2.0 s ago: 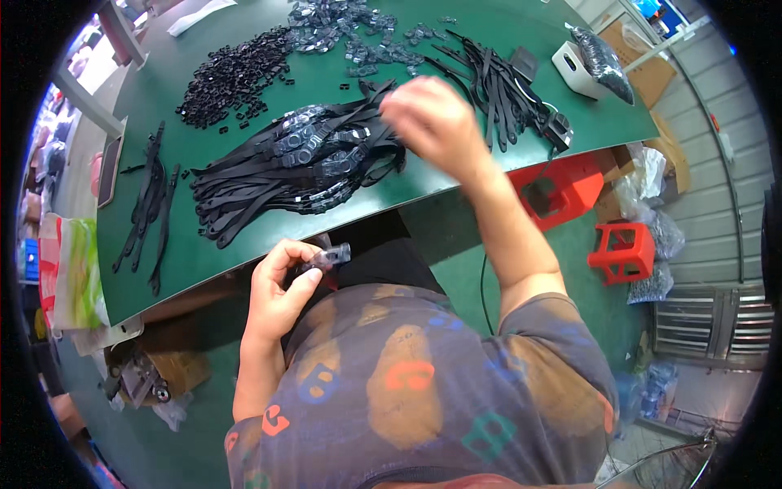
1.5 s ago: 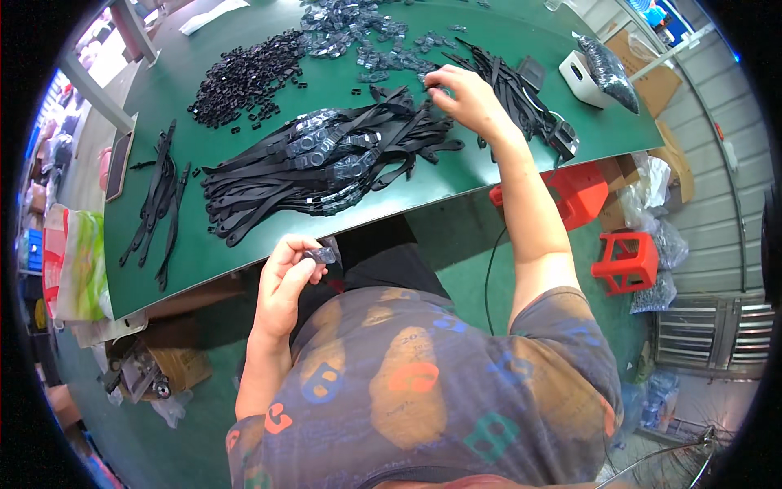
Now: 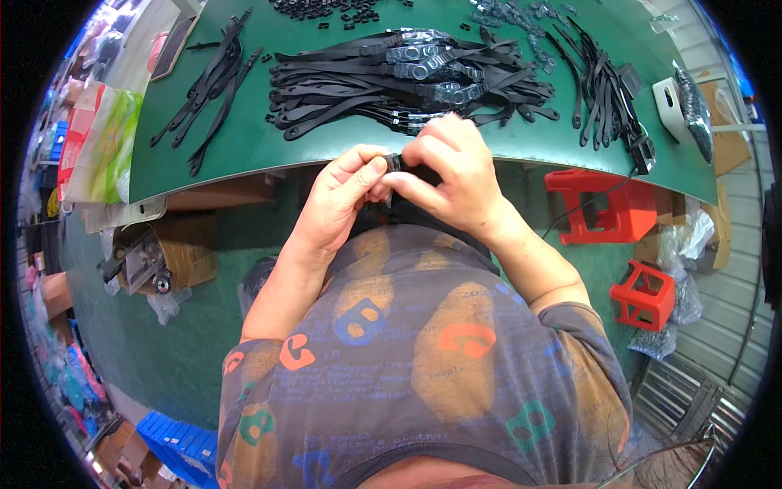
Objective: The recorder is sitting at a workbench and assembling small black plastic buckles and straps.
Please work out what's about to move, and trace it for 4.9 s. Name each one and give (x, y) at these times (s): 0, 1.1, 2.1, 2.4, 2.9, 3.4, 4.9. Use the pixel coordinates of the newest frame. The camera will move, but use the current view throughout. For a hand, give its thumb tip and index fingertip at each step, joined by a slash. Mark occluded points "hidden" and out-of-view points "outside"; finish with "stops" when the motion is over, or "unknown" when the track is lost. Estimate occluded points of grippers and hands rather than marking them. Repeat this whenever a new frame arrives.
translucent buckle with black strap: (390, 164) (383, 173) (386, 184) (373, 189) (375, 190) (367, 183) (417, 48)
black strap: (401, 164) (408, 164) (396, 177) (392, 184) (403, 184) (395, 173) (476, 43)
left hand: (377, 163)/(391, 160) (370, 162)/(387, 157) (386, 176)/(376, 162) (404, 197)/(400, 173) (400, 198)/(400, 174) (396, 186)/(391, 162) (322, 72)/(318, 70)
right hand: (408, 160)/(416, 154) (404, 178)/(390, 153) (399, 191)/(410, 176) (409, 179)/(411, 192) (430, 169)/(428, 195) (417, 150)/(404, 151) (488, 64)/(486, 46)

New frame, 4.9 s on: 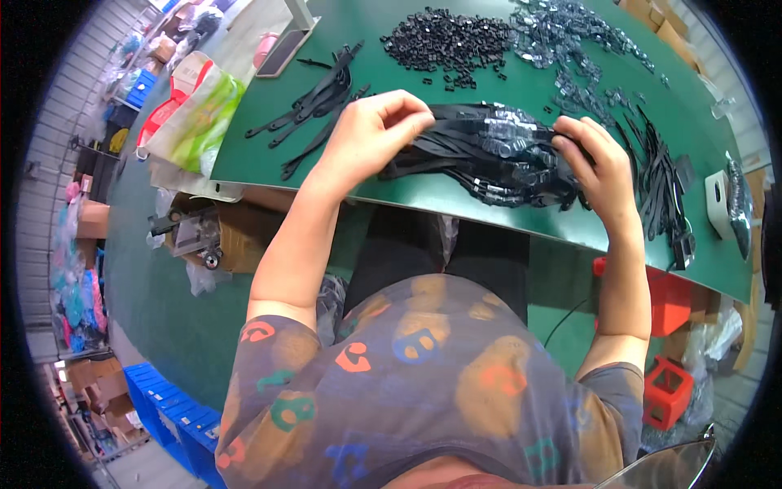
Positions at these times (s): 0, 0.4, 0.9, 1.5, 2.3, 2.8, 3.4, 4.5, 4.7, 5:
translucent buckle with black strap: (503, 123) (506, 102) hidden hidden hidden hidden hidden hidden hidden hidden
black strap: (318, 141) (296, 120) (296, 119) (441, 155) (469, 201) stops
translucent plastic buckle: hidden hidden hidden (561, 81) (483, 199) (484, 206) (486, 206) (486, 198) (485, 201) (479, 205)
left hand: (423, 127)/(419, 123) (350, 85)/(346, 84) (275, 91)/(293, 82) (417, 161)/(423, 157) (456, 204)/(460, 193) (459, 209)/(466, 199) (457, 206)/(455, 192) (461, 205)/(445, 178) (462, 205)/(445, 178) (465, 205)/(450, 182)
right hand: (559, 151)/(560, 134) (566, 123)/(565, 115) (577, 76)/(572, 71) (568, 90)/(558, 80) (483, 158)/(470, 166) (480, 164)/(472, 172) (487, 171)/(483, 165) (483, 161)/(473, 167) stops

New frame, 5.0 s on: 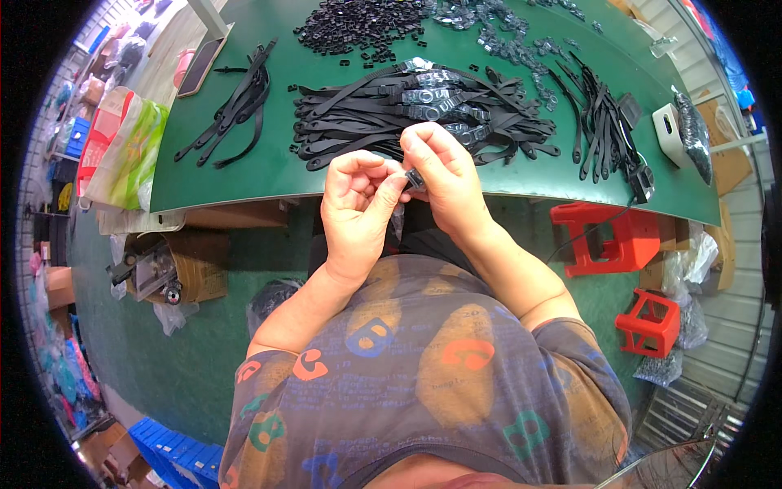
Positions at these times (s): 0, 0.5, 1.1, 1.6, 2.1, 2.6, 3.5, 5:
black strap: (404, 181) (393, 190) (393, 178) (380, 180) (387, 195) (391, 182) (396, 179) (409, 194)
translucent plastic buckle: (414, 178) (415, 178) (405, 177) (410, 169) (412, 192) hidden hidden (430, 185)
left hand: (399, 181)/(379, 162) (409, 193)/(402, 198) (401, 184)/(396, 180) (404, 188)/(396, 166) (409, 206)/(409, 181) (395, 189)/(388, 179) (374, 169)/(373, 168) (400, 197)/(408, 189)
right hand: (408, 138)/(402, 144) (414, 152)/(419, 142) (415, 180)/(407, 167) (425, 173)/(424, 166) (413, 176)/(414, 175) (407, 181)/(406, 177) (404, 195)/(409, 168) (442, 182)/(435, 168)

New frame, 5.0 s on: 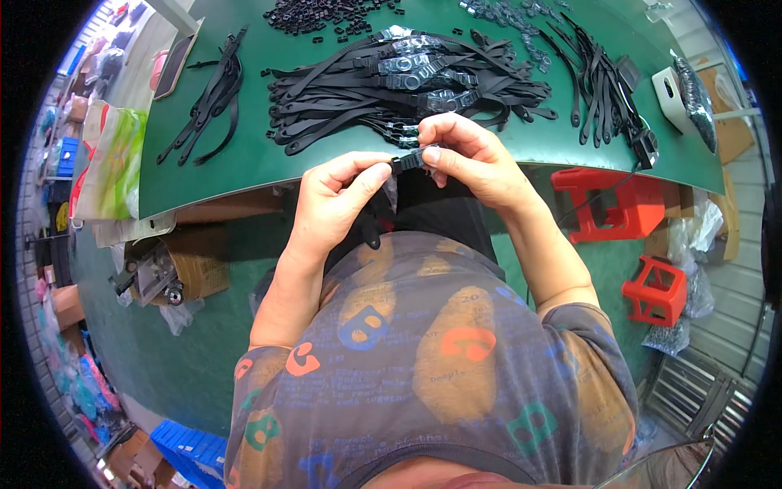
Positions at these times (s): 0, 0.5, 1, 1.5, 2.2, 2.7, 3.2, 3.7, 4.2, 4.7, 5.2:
black strap: (393, 169) (395, 165) (396, 163) (399, 171) (399, 176) (409, 191) (412, 187) (396, 173) (380, 171) (382, 179) (377, 188)
translucent plastic buckle: (415, 158) (414, 157) (413, 155) (416, 164) (413, 165) (417, 190) (428, 188) (411, 169) (388, 166) stops
black strap: (567, 71) (567, 71) (567, 71) (567, 71) (567, 71) (567, 71) (567, 49) (573, 66) (408, 179) (407, 178) (401, 173)
left hand: (384, 173)/(393, 163) (384, 170)/(390, 165) (383, 166)/(392, 166) (405, 181)/(407, 165) (392, 173)/(407, 172) (405, 193)/(410, 197) (407, 195)/(415, 193) (389, 173)/(405, 169) (371, 161)/(387, 173) (379, 170)/(389, 178) (382, 175)/(396, 172)
right hand: (428, 153)/(420, 139) (426, 154)/(418, 143) (424, 157)/(421, 140) (430, 163)/(420, 152) (426, 162)/(421, 155) (422, 178)/(414, 165) (546, 42)/(550, 38) (569, 59)/(557, 47) (407, 158)/(399, 174) (403, 161)/(393, 171) (404, 175)/(409, 167)

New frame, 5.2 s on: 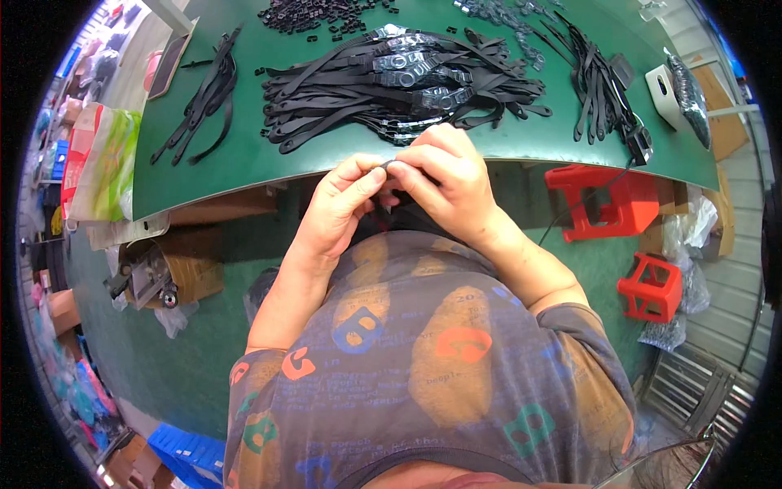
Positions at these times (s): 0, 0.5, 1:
translucent plastic buckle: (389, 166) (374, 174) (378, 170)
left hand: (377, 172)/(390, 169) (360, 173)/(368, 176) (357, 170)/(373, 153)
right hand: (399, 172)/(404, 164) (408, 157)/(402, 148) (398, 183)/(390, 161)

